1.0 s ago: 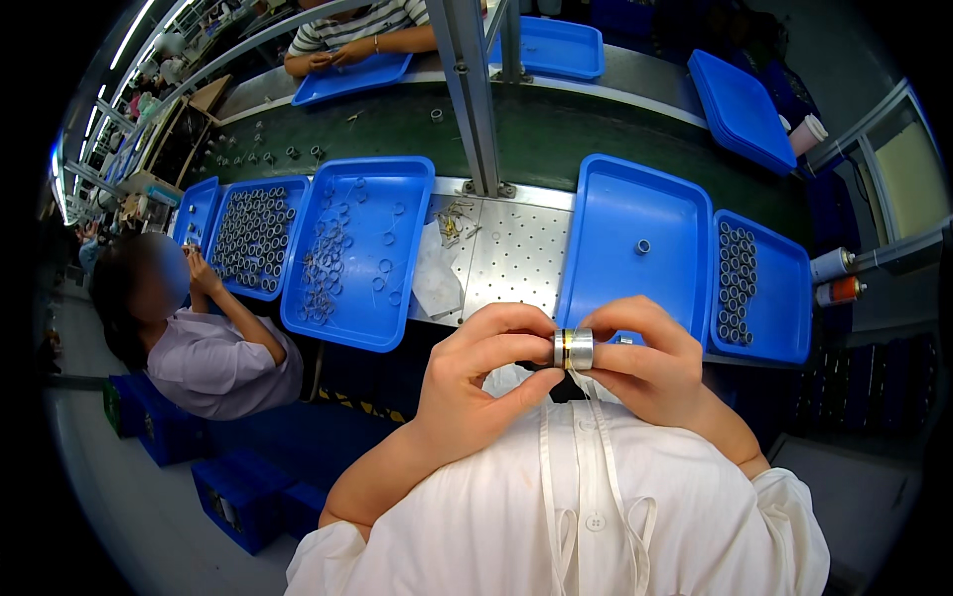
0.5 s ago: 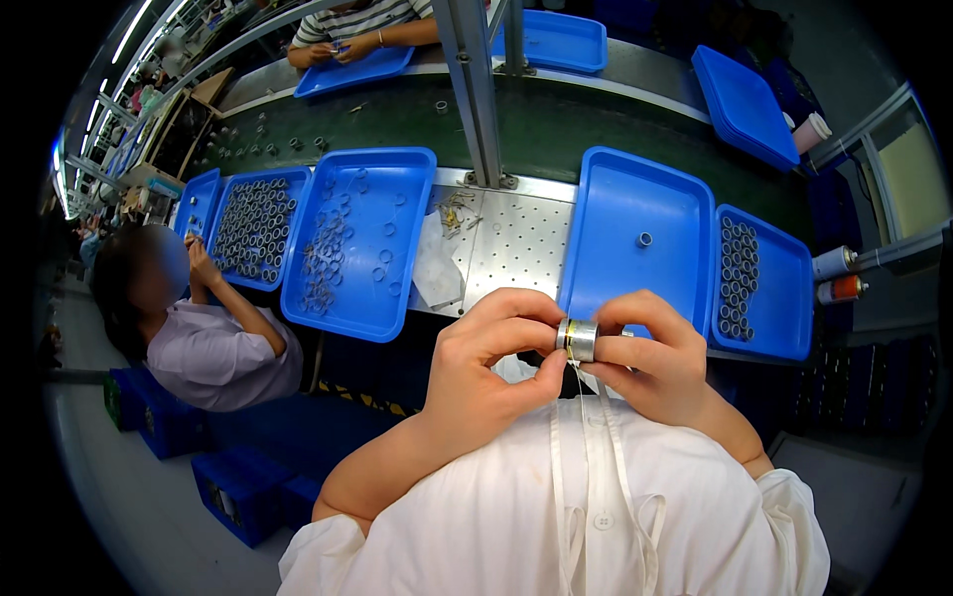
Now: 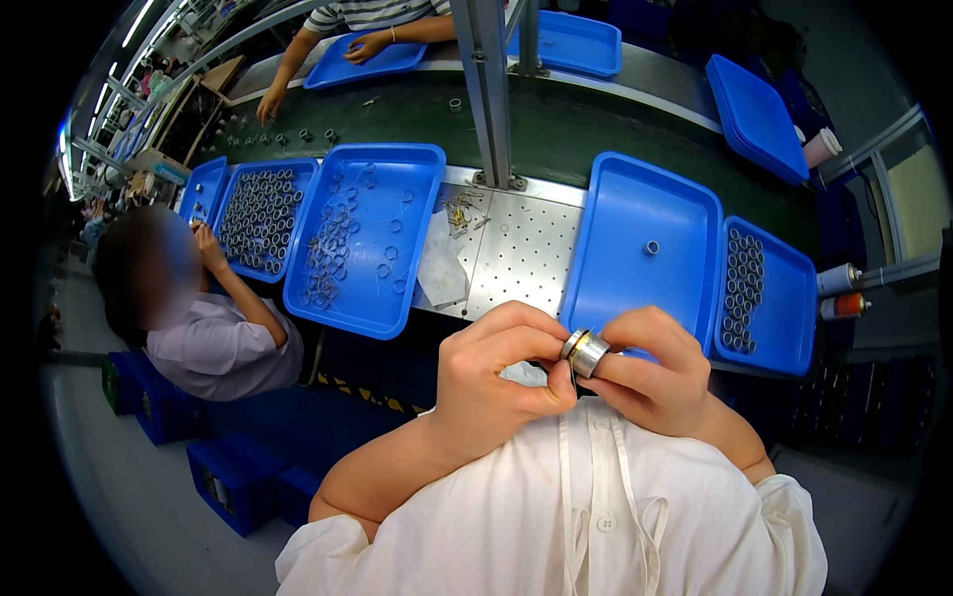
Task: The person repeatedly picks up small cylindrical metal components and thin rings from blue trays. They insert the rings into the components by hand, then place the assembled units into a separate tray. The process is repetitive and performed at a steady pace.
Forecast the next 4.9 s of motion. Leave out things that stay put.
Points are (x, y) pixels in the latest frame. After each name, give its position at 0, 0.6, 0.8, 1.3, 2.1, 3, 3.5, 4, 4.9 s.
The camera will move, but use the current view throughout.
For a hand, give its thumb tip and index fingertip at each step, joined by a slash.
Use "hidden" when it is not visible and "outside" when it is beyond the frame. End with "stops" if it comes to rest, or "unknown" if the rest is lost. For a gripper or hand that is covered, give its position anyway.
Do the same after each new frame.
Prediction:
silver metal cylinder with yellow ring: (585, 353) (585, 329) (586, 323) (587, 304) (588, 298) (586, 290) (586, 280) stops
left hand: (561, 363)/(561, 351) (556, 347)/(565, 329) (559, 340)/(567, 318) (564, 320)/(571, 302) (564, 315)/(564, 300) (562, 305)/(561, 289) (567, 293)/(562, 275) (563, 292)/(563, 275) (561, 300)/(567, 278)
right hand: (584, 382)/(596, 362) (594, 358)/(590, 336) (592, 347)/(594, 326) (587, 333)/(596, 311) (587, 329)/(598, 308) (590, 317)/(595, 296) (588, 312)/(595, 285) (587, 309)/(595, 282) (592, 302)/(592, 298)

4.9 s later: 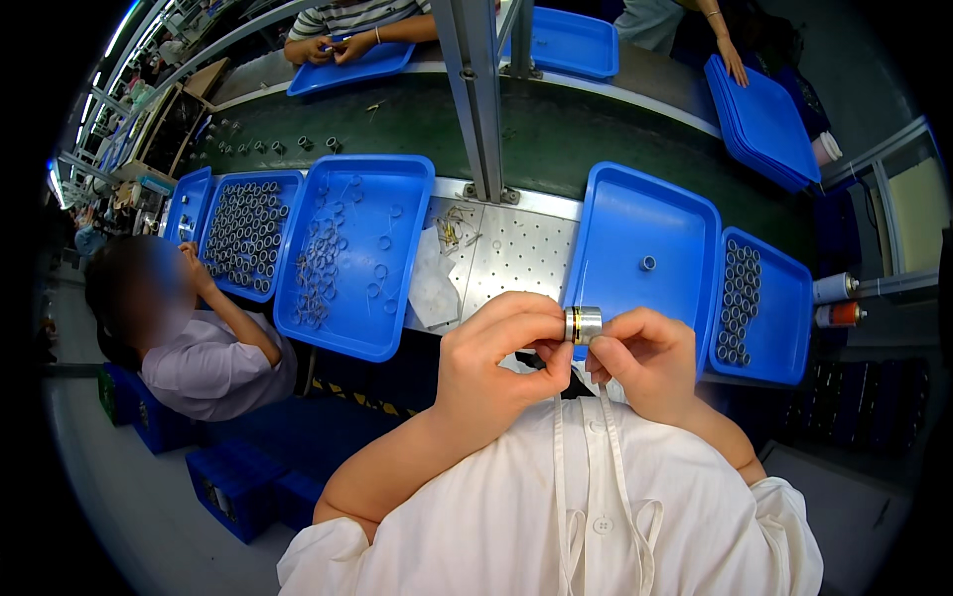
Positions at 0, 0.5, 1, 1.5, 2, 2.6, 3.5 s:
silver metal cylinder with yellow ring: (582, 325) (584, 336) (590, 335) (586, 345) stops
left hand: (557, 348)/(563, 329) (559, 351)/(559, 338) (568, 354)/(568, 337) (561, 357)/(558, 350) (557, 354)/(566, 341) (560, 354)/(560, 342) (558, 361)/(559, 344)
right hand: (588, 349)/(589, 343) (582, 361)/(595, 354) (587, 359)/(597, 346) (581, 367)/(598, 357) (590, 368)/(593, 356) (584, 372)/(594, 360) (582, 369)/(591, 355)

